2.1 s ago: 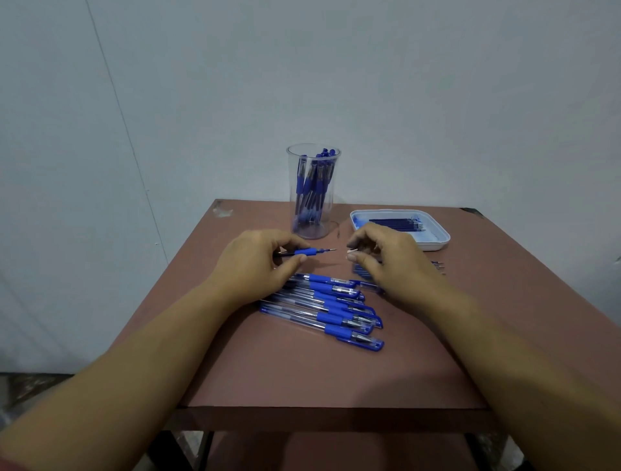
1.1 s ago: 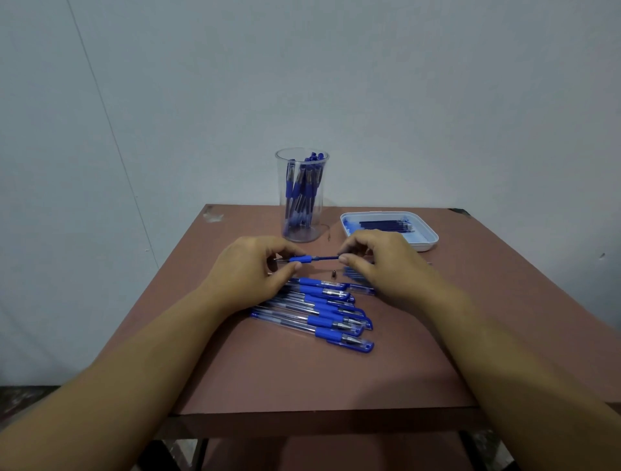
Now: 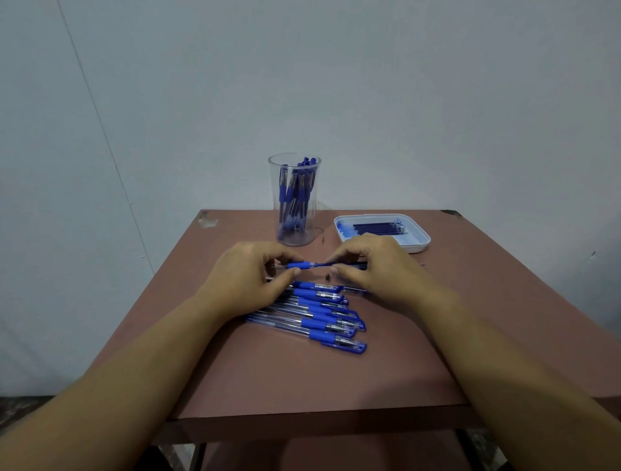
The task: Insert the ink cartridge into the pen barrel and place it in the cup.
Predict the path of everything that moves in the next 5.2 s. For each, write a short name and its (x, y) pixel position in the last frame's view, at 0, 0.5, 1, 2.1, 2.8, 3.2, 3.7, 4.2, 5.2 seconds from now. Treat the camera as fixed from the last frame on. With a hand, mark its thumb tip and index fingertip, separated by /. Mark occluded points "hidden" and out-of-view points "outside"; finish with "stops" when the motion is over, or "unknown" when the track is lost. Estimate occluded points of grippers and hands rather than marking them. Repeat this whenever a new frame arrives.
blue ink cartridge: (346, 264) (362, 262) hidden (380, 295) (380, 295) hidden hidden hidden hidden
blue ink cartridge: hidden hidden hidden (360, 212) (343, 259) (338, 262) (337, 262) (329, 264) (324, 262)
right hand: (331, 267)/(325, 261) (364, 264)/(360, 261) (369, 255)/(365, 253) (364, 212)/(361, 212) (345, 263)/(340, 262) (341, 265)/(334, 263) (340, 265)/(335, 263) (329, 273)/(320, 256) (338, 267)/(337, 257)

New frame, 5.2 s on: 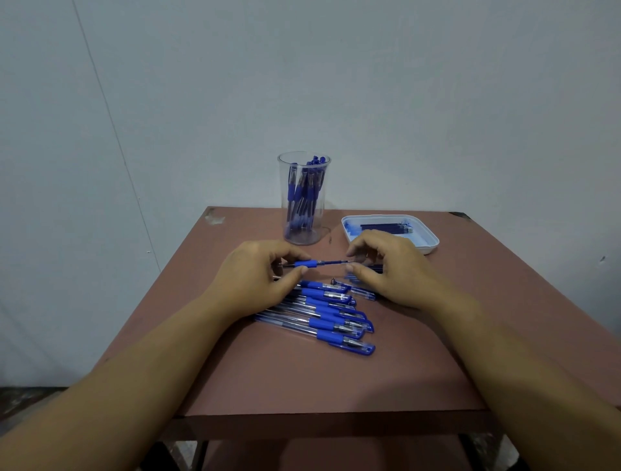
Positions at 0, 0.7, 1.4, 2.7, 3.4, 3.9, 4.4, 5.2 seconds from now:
clear pen with blue grip: (295, 264) (293, 261) (295, 262) (298, 264) (300, 265) (297, 262) (299, 263) (312, 262)
clear and blue pen cap: (362, 292) (362, 292) (362, 292) (362, 292) (362, 292) (362, 292) (358, 270) (337, 260)
small metal pen tip: (333, 281) (333, 281) (334, 259) (330, 263) (331, 264) (327, 260) (328, 260) hidden
right hand: (346, 267)/(346, 257) (332, 279)/(323, 272) (338, 261)/(333, 256) (329, 268)/(325, 253) (329, 270)/(330, 260) (353, 281)/(358, 273) (366, 274)/(363, 274) (338, 261)/(331, 254)

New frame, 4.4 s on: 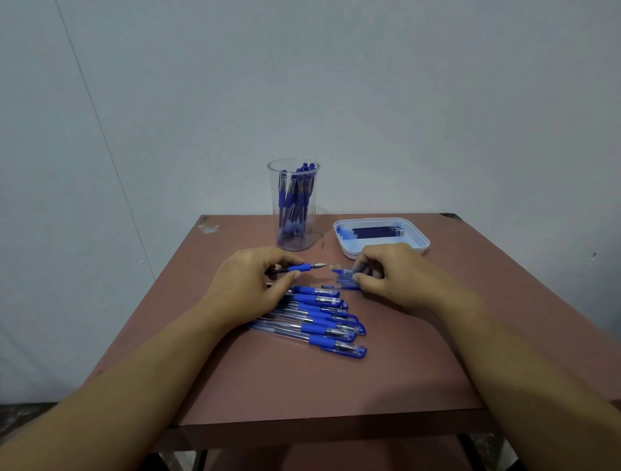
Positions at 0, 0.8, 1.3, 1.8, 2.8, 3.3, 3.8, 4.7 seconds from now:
clear pen with blue grip: (290, 269) (303, 267) (323, 223) (324, 153) hidden hidden hidden hidden
clear pen with blue grip: (296, 289) (296, 289) (296, 289) (296, 289) (296, 289) (295, 285) (297, 263) (315, 264)
clear and blue pen cap: (349, 274) (328, 265) (365, 215) (350, 137) hidden hidden hidden hidden
clear and blue pen cap: (327, 292) (327, 292) (327, 292) (327, 292) (327, 292) (323, 287) (324, 258) (330, 260)
left hand: (298, 272)/(304, 260) (301, 268)/(305, 260) (298, 244)/(289, 213) (288, 203)/(282, 167) (313, 281)/(313, 258) (309, 289)/(312, 273) (304, 269)/(311, 253) (308, 264)/(327, 250)
right hand: (357, 277)/(354, 277) (328, 266)/(322, 259) (355, 218)/(356, 210) (344, 141)/(348, 131) (335, 272)/(332, 265) (324, 291)/(321, 286) (329, 257)/(326, 253) (330, 259)/(330, 257)

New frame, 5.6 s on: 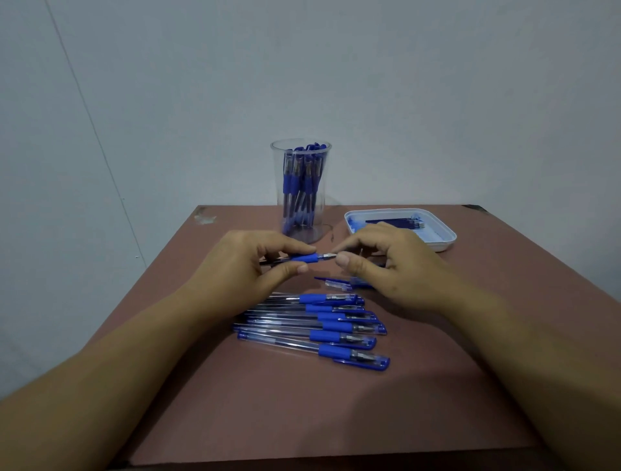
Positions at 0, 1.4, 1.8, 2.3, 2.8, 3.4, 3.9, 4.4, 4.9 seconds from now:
clear pen with blue grip: (293, 258) (285, 261) (280, 261) (269, 256) (268, 252) (285, 253) (288, 255) (294, 260) (287, 255)
blue ink cartridge: hidden hidden hidden (320, 249) (324, 248) (336, 252) (338, 254) (357, 257) (381, 251)
small metal pen tip: (330, 255) (330, 255) (326, 254) (339, 265) (334, 275) stops
right hand: (337, 256)/(333, 257) (323, 265)/(322, 249) (325, 258)/(321, 248) (343, 260)/(332, 259) (342, 251)/(329, 247) (330, 260)/(322, 248) (342, 257)/(333, 253) (337, 263)/(329, 253) (379, 254)/(378, 250)

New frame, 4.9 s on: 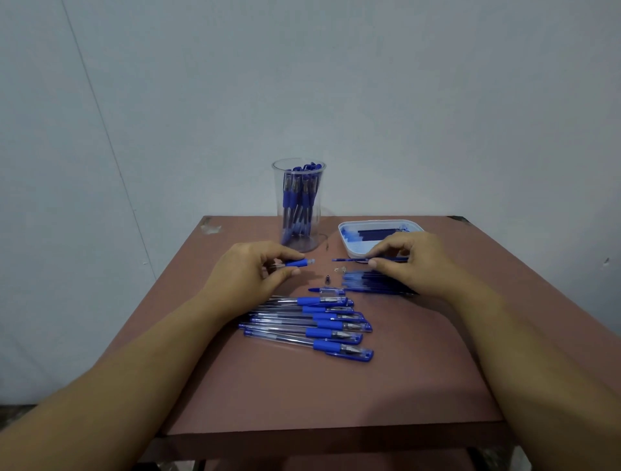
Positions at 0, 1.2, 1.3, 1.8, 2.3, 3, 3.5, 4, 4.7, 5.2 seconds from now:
blue ink cartridge: hidden hidden hidden (372, 242) (364, 235) (341, 258) (340, 263) (339, 257) (326, 260) (321, 260)
right hand: (367, 262)/(366, 259) (380, 234)/(374, 232) (378, 238)/(371, 233) (376, 244)/(372, 242) (364, 233)/(364, 232) (344, 260)/(341, 260) (342, 265)/(337, 264) (344, 262)/(341, 256) (336, 262)/(336, 249) (332, 266)/(319, 250)

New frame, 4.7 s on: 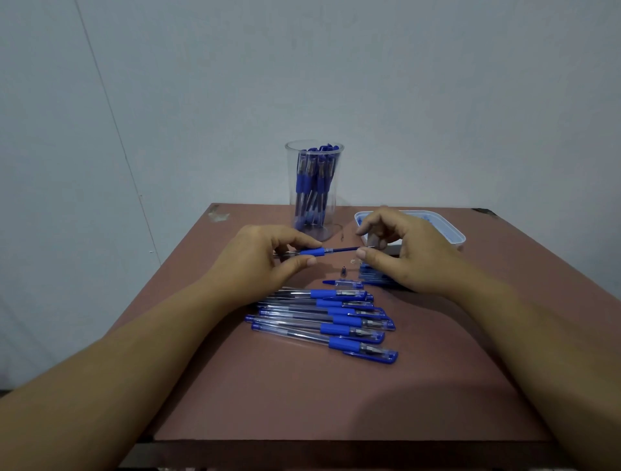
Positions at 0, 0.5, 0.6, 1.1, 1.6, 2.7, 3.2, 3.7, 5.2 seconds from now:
clear pen with blue grip: (302, 253) (300, 252) (300, 251) (297, 249) (301, 251) (265, 232) (272, 240) (306, 255) (309, 257)
blue ink cartridge: (343, 250) (337, 250) (336, 249) (335, 246) (333, 247) (296, 226) (307, 236) (343, 252) hidden
small metal pen tip: (343, 272) (343, 272) (343, 272) (353, 243) (339, 247) (316, 252) (333, 247) (357, 252) (340, 256)
left hand: (314, 259)/(323, 244) (312, 258)/(320, 242) (313, 259)/(322, 243) (311, 254)/(319, 240) (316, 256)/(323, 242) (280, 236)/(283, 227) (288, 245)/(293, 235) (319, 261)/(328, 248) (325, 262)/(333, 250)
right hand: (355, 251)/(356, 237) (350, 256)/(335, 238) (345, 264)/(334, 253) (356, 241)/(351, 240) (343, 253)/(338, 246) (320, 249)/(308, 236) (331, 247)/(333, 246) (354, 260)/(356, 250) (343, 251)/(341, 258)

